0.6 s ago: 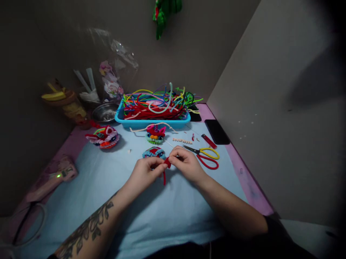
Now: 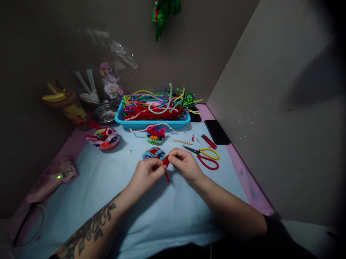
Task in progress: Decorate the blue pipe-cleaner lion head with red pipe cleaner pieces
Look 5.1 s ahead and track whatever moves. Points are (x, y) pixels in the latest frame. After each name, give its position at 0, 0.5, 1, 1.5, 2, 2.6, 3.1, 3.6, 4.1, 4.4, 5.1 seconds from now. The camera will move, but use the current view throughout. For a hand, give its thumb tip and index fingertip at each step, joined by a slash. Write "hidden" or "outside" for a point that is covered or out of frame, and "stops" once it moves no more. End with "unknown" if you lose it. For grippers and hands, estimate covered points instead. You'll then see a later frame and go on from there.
left hand: (167, 166)/(165, 173) (165, 167)/(166, 170) (164, 164)/(165, 164) (162, 158)/(161, 158) (161, 157)/(159, 156) (166, 161)/(160, 159) (164, 165)/(165, 169) (167, 166)/(166, 171) (166, 165)/(162, 171) (169, 170)/(164, 175) (166, 171)/(163, 175)
right hand: (168, 157)/(168, 159) (170, 158)/(170, 162) (171, 155)/(172, 160) (168, 157)/(171, 163) (161, 164)/(165, 171) (167, 160)/(167, 165) (170, 156)/(171, 161) (171, 155)/(172, 159) (172, 156)/(169, 153) (172, 164)/(171, 161) (172, 164)/(169, 161)

